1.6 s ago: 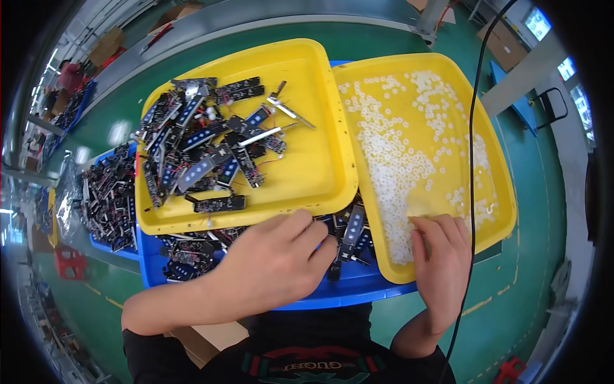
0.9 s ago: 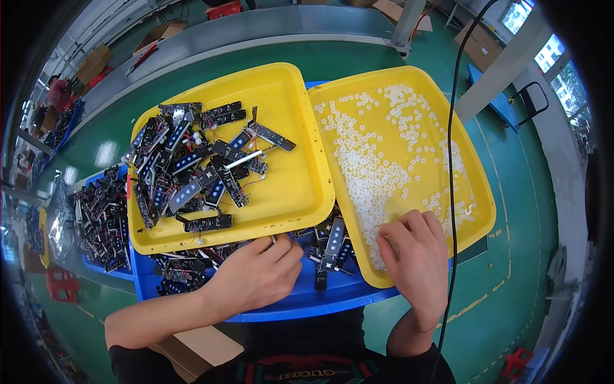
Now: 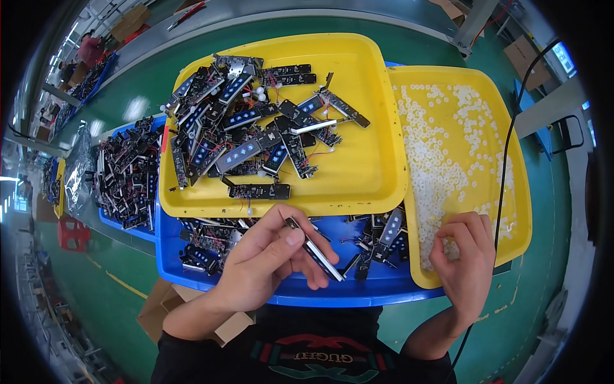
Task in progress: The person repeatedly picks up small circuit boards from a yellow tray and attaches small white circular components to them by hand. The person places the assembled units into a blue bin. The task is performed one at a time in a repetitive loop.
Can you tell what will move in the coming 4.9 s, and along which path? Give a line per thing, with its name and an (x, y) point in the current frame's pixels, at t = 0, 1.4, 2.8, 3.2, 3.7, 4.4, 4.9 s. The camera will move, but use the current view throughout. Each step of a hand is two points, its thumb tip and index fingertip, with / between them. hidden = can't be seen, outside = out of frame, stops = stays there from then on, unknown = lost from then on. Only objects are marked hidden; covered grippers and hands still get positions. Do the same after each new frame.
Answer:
black circuit board with wires: (315, 250) (288, 260) (303, 271) (353, 116) (357, 171) stops
black circuit board with wires: hidden hidden hidden hidden hidden (305, 239) (294, 244)
small white round cap: hidden (382, 284) (363, 271) hidden hidden hidden hidden
left hand: (296, 230)/(307, 228) (340, 271)/(292, 236) (339, 280)/(317, 249) (336, 141)/(349, 104) (300, 260)/(317, 240) (289, 252)/(290, 237) (269, 256)/(267, 247)
right hand: (443, 242)/(448, 235) (373, 295)/(389, 276) (363, 276)/(374, 260) (439, 225)/(446, 203) (448, 225)/(449, 215) (473, 234)/(471, 218) (309, 290)/(327, 251)

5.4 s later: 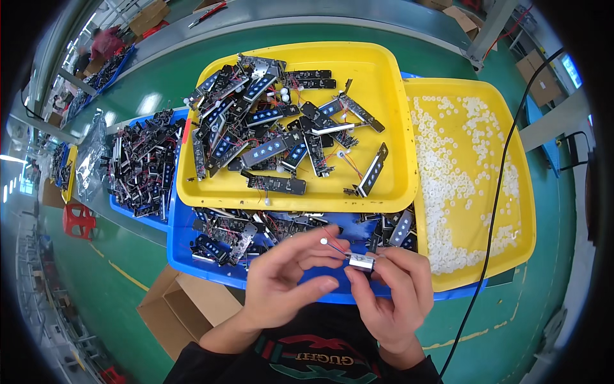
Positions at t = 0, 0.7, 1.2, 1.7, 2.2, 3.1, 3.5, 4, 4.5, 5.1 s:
black circuit board with wires: (362, 262) (349, 288) (343, 273) (341, 281) (340, 282) (338, 282) (236, 135) (259, 144) stops
black circuit board with wires: hidden hidden hidden hidden hidden hidden hidden hidden (294, 248) (316, 260)
left hand: (335, 285)/(331, 228) (328, 262)/(337, 258) (357, 267)/(363, 253) (358, 275)/(367, 260) (358, 279)/(366, 269) (346, 289)/(351, 272) (241, 141)/(232, 111) (287, 247)/(288, 235) (293, 247)/(288, 238) (296, 250)/(295, 241)
right hand: (352, 269)/(370, 254) (397, 265)/(403, 252) (383, 281)/(396, 266) (365, 281)/(385, 265) (366, 281)/(378, 263) (377, 281)/(388, 260) (455, 225)/(461, 209) (447, 233)/(452, 227) (468, 237)/(474, 224) (340, 312)/(363, 277)

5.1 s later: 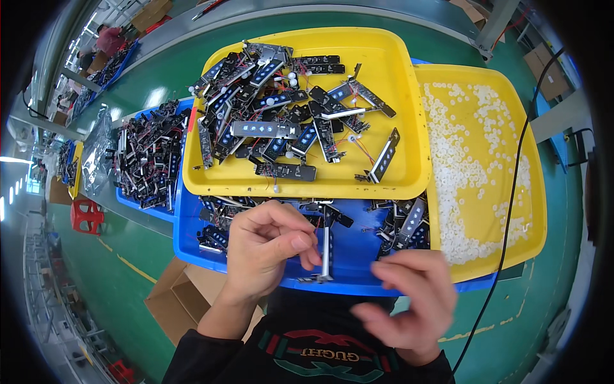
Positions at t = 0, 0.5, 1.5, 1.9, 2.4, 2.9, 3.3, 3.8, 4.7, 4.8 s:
black circuit board with wires: (326, 250) (369, 241) (315, 255) (339, 278) (351, 303) (348, 308) (354, 292) (214, 101) (268, 139) (268, 139)
left hand: (306, 239)/(304, 230) (352, 266)/(342, 212) (355, 257)/(347, 245) (363, 260)/(364, 256) (365, 273)/(374, 268) (361, 281)/(379, 270) (367, 273)/(377, 264) (238, 122)/(229, 91) (303, 232)/(304, 219) (305, 234)/(305, 221)
right hand: (351, 305)/(376, 267) (377, 269)/(391, 248) (392, 270)/(393, 252) (384, 282)/(393, 264) (378, 283)/(398, 261) (377, 284)/(388, 265) (385, 281)/(396, 270) (470, 228)/(483, 216) (465, 238)/(469, 220) (467, 239)/(471, 221)

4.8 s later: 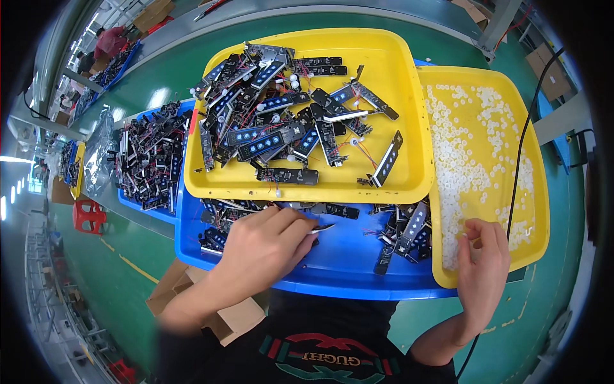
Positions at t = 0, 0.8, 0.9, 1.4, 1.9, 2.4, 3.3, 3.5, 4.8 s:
black circuit board with wires: (319, 230) (325, 235) (325, 231) (335, 235) (341, 236) (347, 242) (343, 269) (341, 268) (359, 226)
small white round cap: hidden hidden hidden (421, 272) (376, 282) (381, 275) hidden hidden (404, 254)
left hand: (306, 238)/(306, 225) (327, 254)/(339, 241) (326, 246)/(340, 235) (336, 243)/(344, 230) (346, 245)/(343, 236) (346, 247)/(346, 239) (364, 295)/(344, 276) (364, 295)/(346, 270) (364, 247)/(367, 226)
right hand: (468, 242)/(473, 225) (488, 229)/(495, 214) (492, 230)/(498, 215) (418, 274)/(435, 257) (375, 285)/(393, 280) (372, 279)/(393, 272) (368, 268)/(382, 261) (371, 275)/(389, 271) (402, 262)/(415, 260)

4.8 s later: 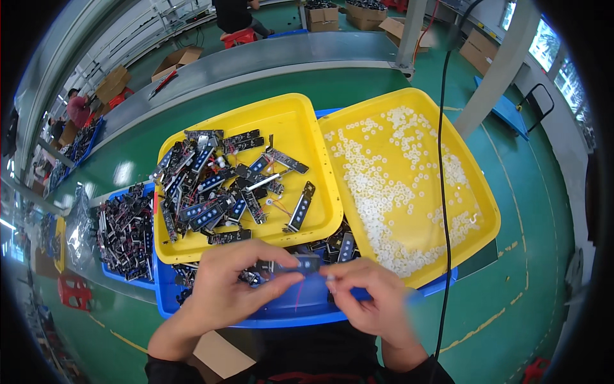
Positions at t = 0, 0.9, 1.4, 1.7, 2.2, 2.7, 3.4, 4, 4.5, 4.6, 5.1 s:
black circuit board with wires: (291, 264) (223, 184) stops
black circuit board with wires: hidden hidden hidden (268, 293) (283, 286) (303, 290) (304, 290) (308, 277) (222, 222) stops
black circuit board with wires: hidden hidden hidden hidden hidden hidden hidden hidden (286, 265) (286, 265) (287, 280)
left hand: (291, 278)/(285, 262) (265, 286)/(281, 267) (263, 282)/(279, 263) (272, 316)/(278, 280) (284, 306)/(278, 277) (315, 310)/(295, 277) (319, 307)/(306, 288) (299, 297)/(298, 284) (240, 253)/(246, 238) (266, 290)/(279, 275) (274, 298)/(286, 287)
right hand: (333, 285)/(340, 280) (402, 246)/(408, 244) (403, 251)/(408, 250) (407, 255)/(412, 251) (328, 300)/(325, 283) (320, 299)/(326, 282) (316, 303)/(320, 283) (319, 300)/(320, 282) (396, 243)/(397, 233) (396, 243)/(397, 237) (406, 243)/(408, 236)

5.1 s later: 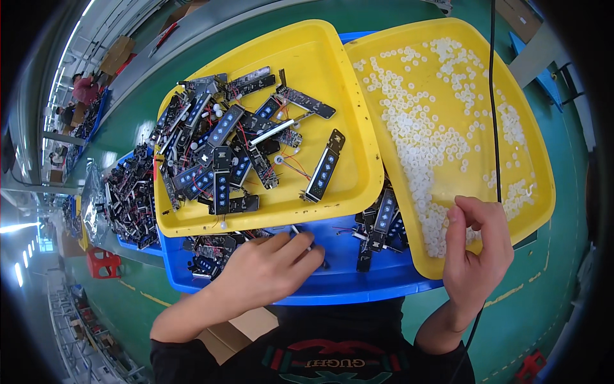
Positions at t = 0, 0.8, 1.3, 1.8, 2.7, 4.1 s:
black circuit board with wires: (309, 246) (288, 270) (301, 279) (300, 276) (238, 161) (228, 184)
small white round cap: hidden (357, 287) (369, 273) (366, 285) hidden hidden
left hand: (294, 266)/(308, 253) (299, 272)/(279, 258) (319, 285)/(301, 266) (316, 278)/(297, 261) (236, 192)/(240, 181) (347, 259)/(358, 245)
right hand: (458, 212)/(463, 205) (351, 293)/(358, 278) (358, 277)/(365, 256) (362, 293)/(367, 278) (436, 213)/(444, 184) (445, 209)/(453, 205)

